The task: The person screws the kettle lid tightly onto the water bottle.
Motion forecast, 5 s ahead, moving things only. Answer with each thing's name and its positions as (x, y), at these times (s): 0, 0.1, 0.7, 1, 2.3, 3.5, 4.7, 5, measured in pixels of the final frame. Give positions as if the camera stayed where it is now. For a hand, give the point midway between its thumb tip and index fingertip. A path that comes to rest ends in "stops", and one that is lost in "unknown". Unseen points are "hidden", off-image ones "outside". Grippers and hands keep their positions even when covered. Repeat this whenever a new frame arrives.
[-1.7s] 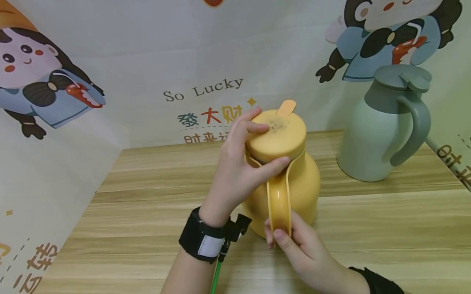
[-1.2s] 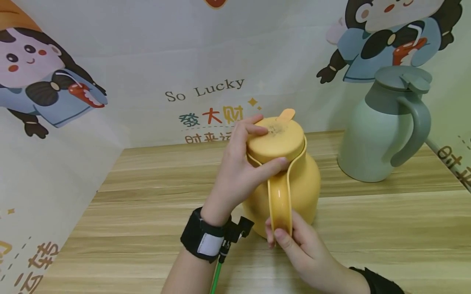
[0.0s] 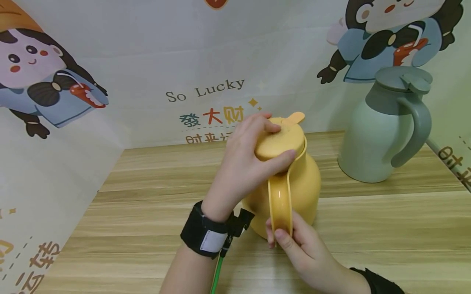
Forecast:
left hand: (278, 144) (277, 145) (276, 143) (282, 143) (316, 151) (288, 154) (250, 148) (245, 143)

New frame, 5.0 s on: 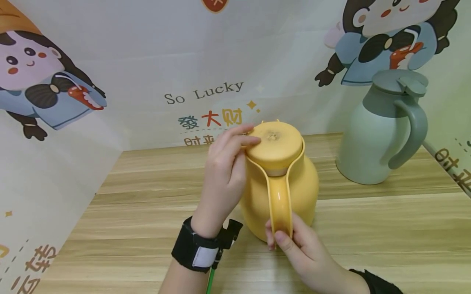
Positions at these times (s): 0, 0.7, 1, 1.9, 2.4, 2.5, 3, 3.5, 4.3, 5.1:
yellow kettle lid: (274, 144) (276, 144) (277, 144) (280, 141) (284, 142) (283, 142) (285, 143) (287, 145) (288, 150) (285, 149)
left hand: (243, 145) (252, 140) (259, 137) (275, 140) (286, 135) (287, 136) (287, 140) (291, 143) (294, 152) (299, 162)

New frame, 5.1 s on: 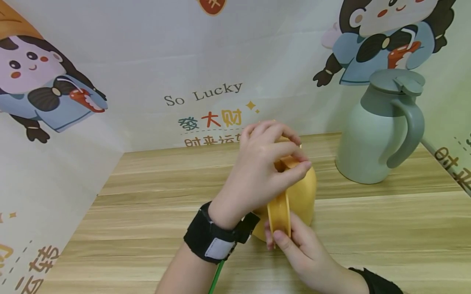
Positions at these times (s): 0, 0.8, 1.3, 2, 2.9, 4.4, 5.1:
yellow kettle lid: (282, 149) (276, 145) (273, 145) stops
left hand: (296, 162) (273, 142) (269, 143) (267, 143) (265, 144) (237, 159) (239, 162)

